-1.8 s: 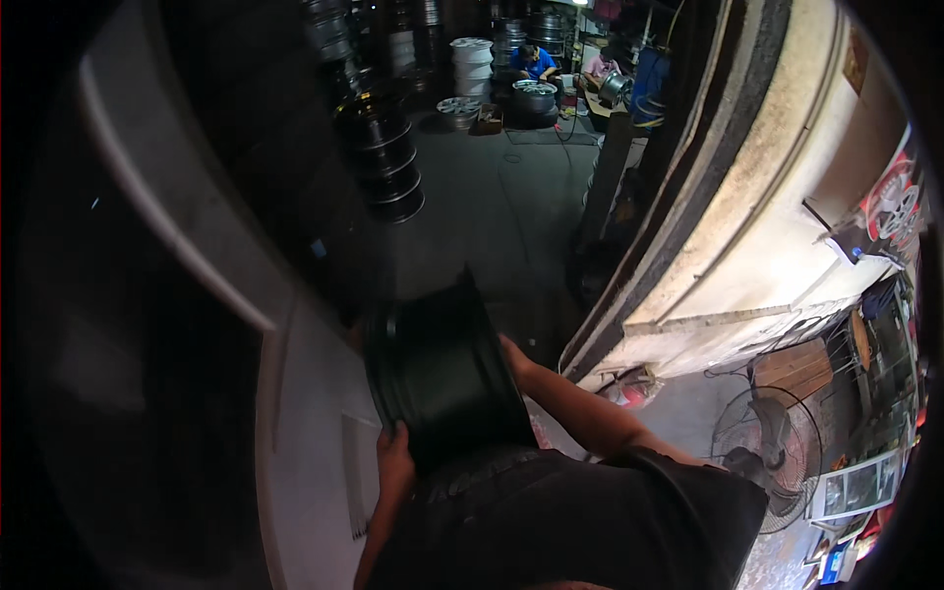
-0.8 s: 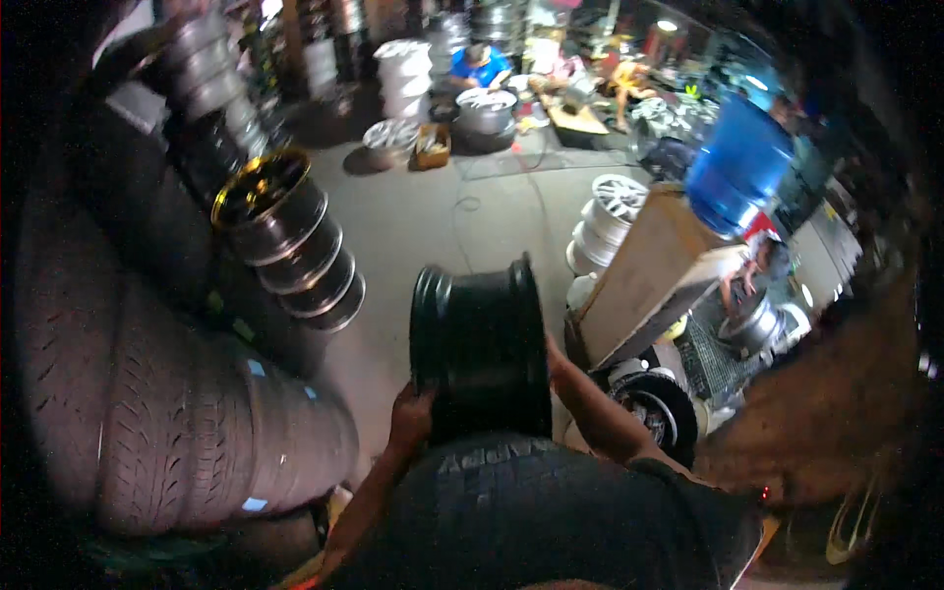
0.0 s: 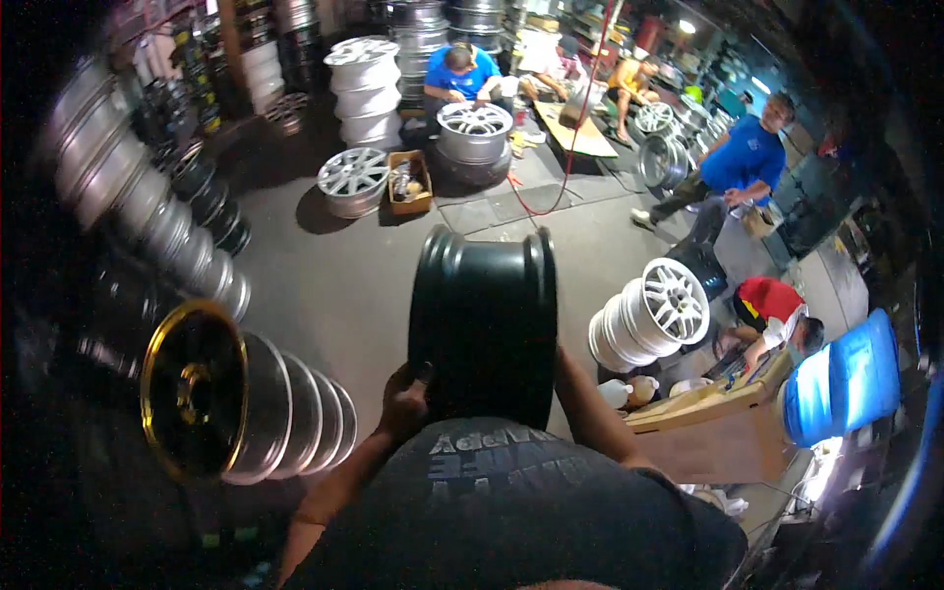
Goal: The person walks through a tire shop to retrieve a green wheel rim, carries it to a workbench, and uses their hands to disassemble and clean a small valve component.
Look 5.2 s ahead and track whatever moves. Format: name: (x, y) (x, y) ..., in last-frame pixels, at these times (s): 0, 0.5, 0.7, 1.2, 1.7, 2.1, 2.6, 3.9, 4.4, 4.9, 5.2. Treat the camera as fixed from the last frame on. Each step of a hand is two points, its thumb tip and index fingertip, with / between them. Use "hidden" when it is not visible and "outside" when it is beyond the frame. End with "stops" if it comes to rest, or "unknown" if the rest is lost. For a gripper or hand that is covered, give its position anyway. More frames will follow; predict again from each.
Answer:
dark green wheel rim: (482, 324) (379, 203) (345, 179) (311, 118) (264, 114) (243, 99) (217, 99) (163, 108) (160, 103) (163, 94) (169, 90)
left hand: (425, 382)/(426, 372) (338, 248)/(341, 246) (306, 229)/(304, 229) (278, 136)/(276, 147) (245, 126)/(247, 135) (223, 105)/(225, 112) (207, 106)/(206, 111) (154, 112)/(154, 115) (149, 107)/(149, 110) (153, 94)/(153, 98) (158, 92)/(158, 93)
right hand: (532, 313)/(516, 314) (411, 181)/(399, 187) (377, 157)/(367, 162) (331, 101)/(324, 113) (283, 102)/(279, 107) (257, 94)/(254, 99) (237, 88)/(235, 93) (176, 100)/(175, 104) (172, 96)/(171, 100) (173, 92)/(172, 95) (181, 85)/(180, 89)

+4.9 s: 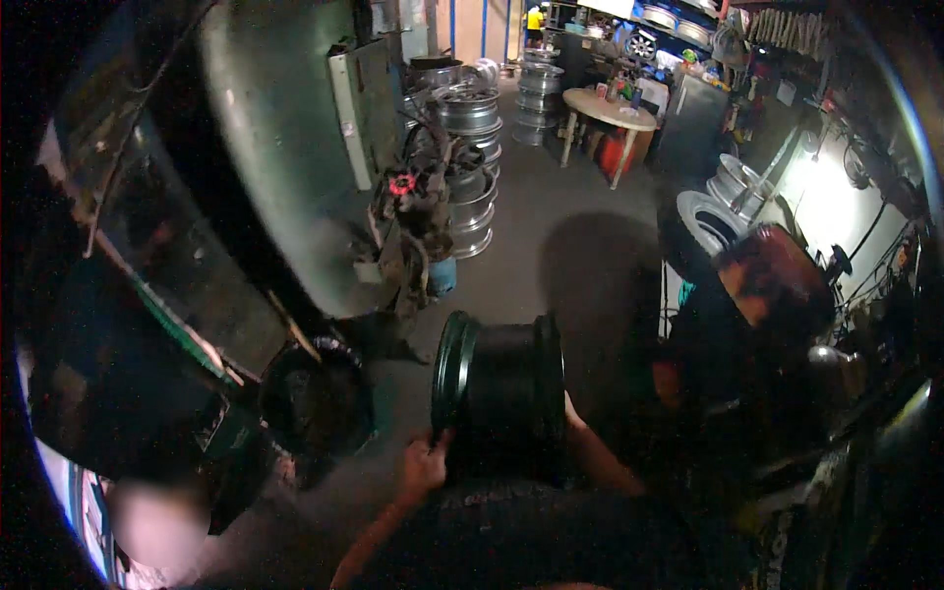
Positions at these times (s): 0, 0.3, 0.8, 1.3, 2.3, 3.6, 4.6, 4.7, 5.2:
dark green wheel rim: (500, 395) (512, 304) (561, 212) (567, 143) (538, 87) (481, 60) (495, 44) (498, 43) (515, 41)
left hand: (452, 435)/(446, 433) (463, 315)/(458, 308) (525, 199)/(521, 206) (539, 136)/(537, 143) (526, 80)/(523, 84) (470, 64)/(468, 67) (483, 44)/(483, 47) (486, 43)/(486, 46) (505, 39)/(505, 40)
right hand: (543, 380)/(527, 378) (562, 306)/(547, 304) (601, 222)/(589, 224) (586, 150)/(577, 155) (563, 93)/(558, 98) (488, 56)/(487, 58) (504, 42)/(501, 45) (507, 41)/(504, 44) (525, 43)/(522, 46)

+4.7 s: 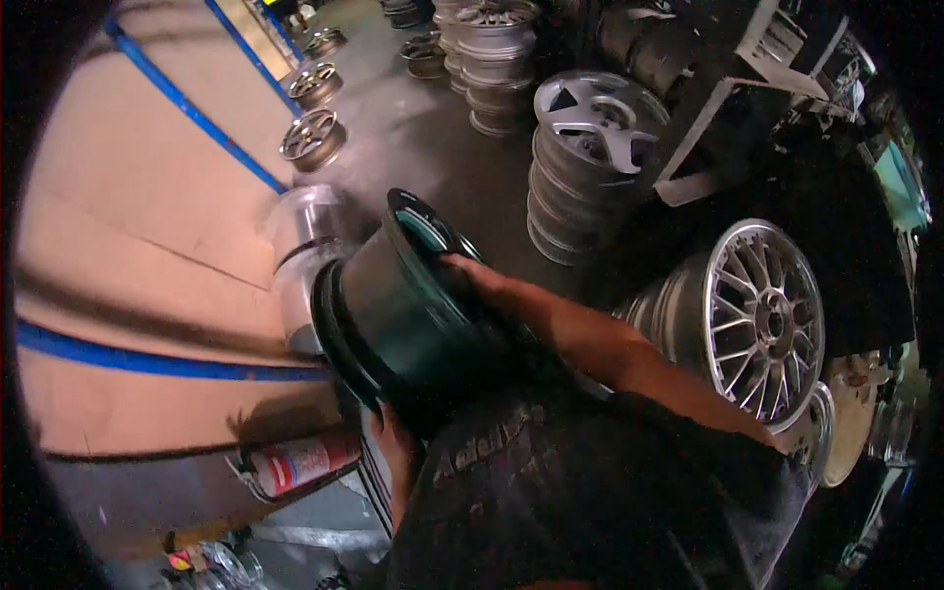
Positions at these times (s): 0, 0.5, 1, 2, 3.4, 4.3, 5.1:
dark green wheel rim: (413, 316) (403, 154) (378, 93) (359, 21) outside (281, 9) (230, 48)
left hand: (385, 403)/(396, 397) (363, 196)/(362, 193) (354, 114)/(353, 111) (340, 23)/(343, 28) outside/(318, 1) (278, 15)/(279, 18) (233, 48)/(235, 51)
right hand: (443, 256)/(430, 277) (442, 119)/(435, 140) (399, 59)/(391, 67) (380, 12)/(374, 19) outside unknown

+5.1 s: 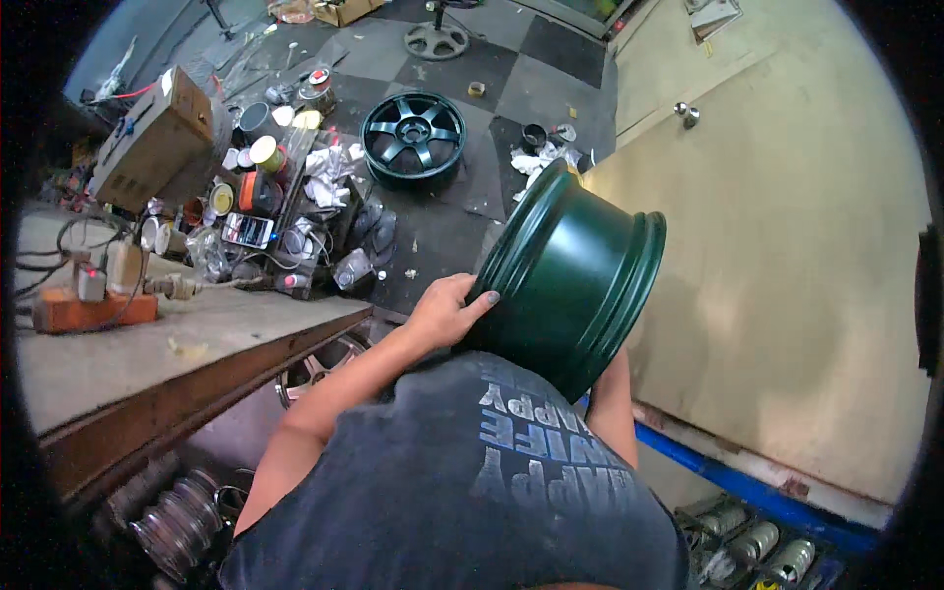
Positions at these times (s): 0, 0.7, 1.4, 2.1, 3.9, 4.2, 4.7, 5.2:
dark green wheel rim: (563, 280) (585, 85) (593, 28) (583, 43) (567, 24) stops
left hand: (493, 296)/(478, 296) (542, 95)/(531, 99) outside (509, 9)/(505, 12) outside outside stops

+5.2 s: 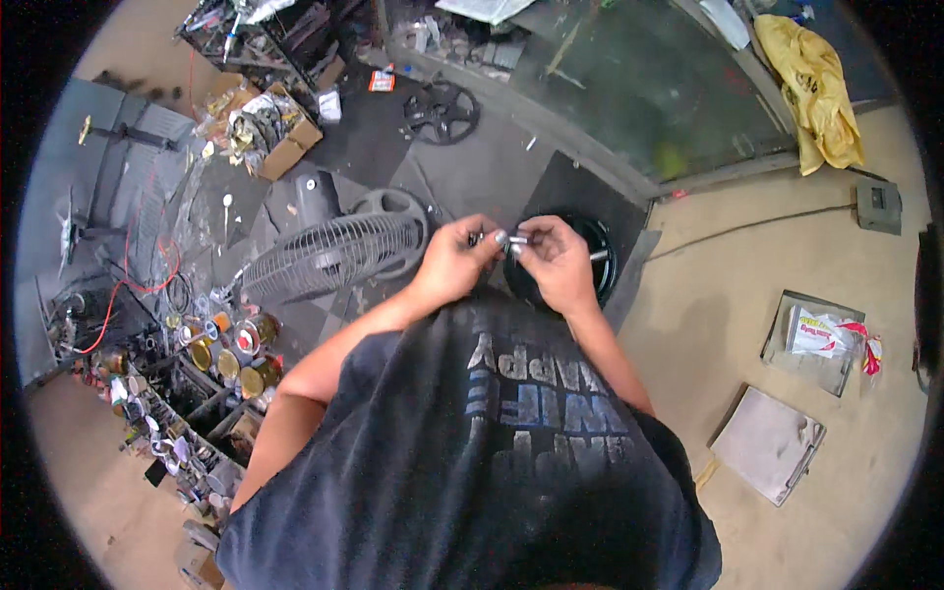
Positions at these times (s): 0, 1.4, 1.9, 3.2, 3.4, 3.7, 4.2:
bunch of chrome valve stems: (499, 240) (518, 231) (523, 227) (528, 228) (530, 225) (528, 228) (504, 216)
left hand: (502, 238)/(502, 245) (523, 228)/(520, 232) (520, 220)/(513, 236) (528, 219)/(519, 238) (529, 217)/(519, 235) (532, 222)/(521, 237) (497, 189)/(509, 211)
right hand: (520, 245)/(522, 234) (537, 235)/(528, 226) (534, 237)/(537, 227) (548, 236)/(544, 233) (551, 226)/(548, 223) (548, 241)/(551, 235) (567, 224)/(564, 215)

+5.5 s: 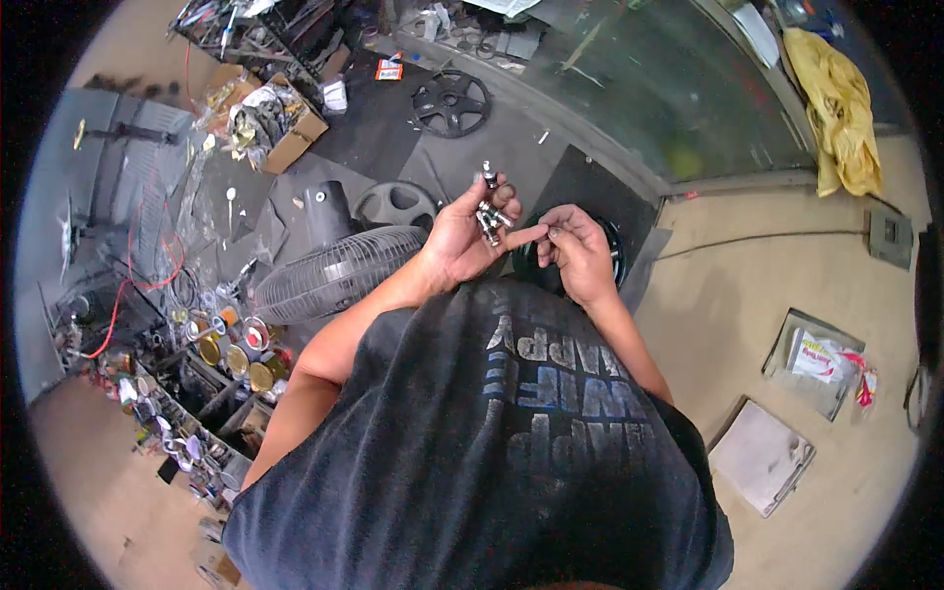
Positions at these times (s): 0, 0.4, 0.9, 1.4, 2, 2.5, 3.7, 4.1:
bunch of chrome valve stems: (491, 212) (484, 170) (481, 88) (428, 41) (265, 45) (189, 123) (122, 188) (109, 215)
left hand: (478, 177)/(502, 181) (469, 145)/(485, 138) (473, 84)/(474, 90) (422, 32)/(414, 39) (258, 43)/(258, 47) (182, 120)/(183, 124) (118, 186)/(119, 189) (108, 215)/(109, 215)
right hand: (549, 229)/(543, 223) (511, 170)/(510, 172) (494, 88)/(500, 94) (443, 47)/(447, 48) (282, 44)/(287, 45) (201, 110)/(205, 110) (126, 177)/(132, 176) (110, 213)/(115, 209)

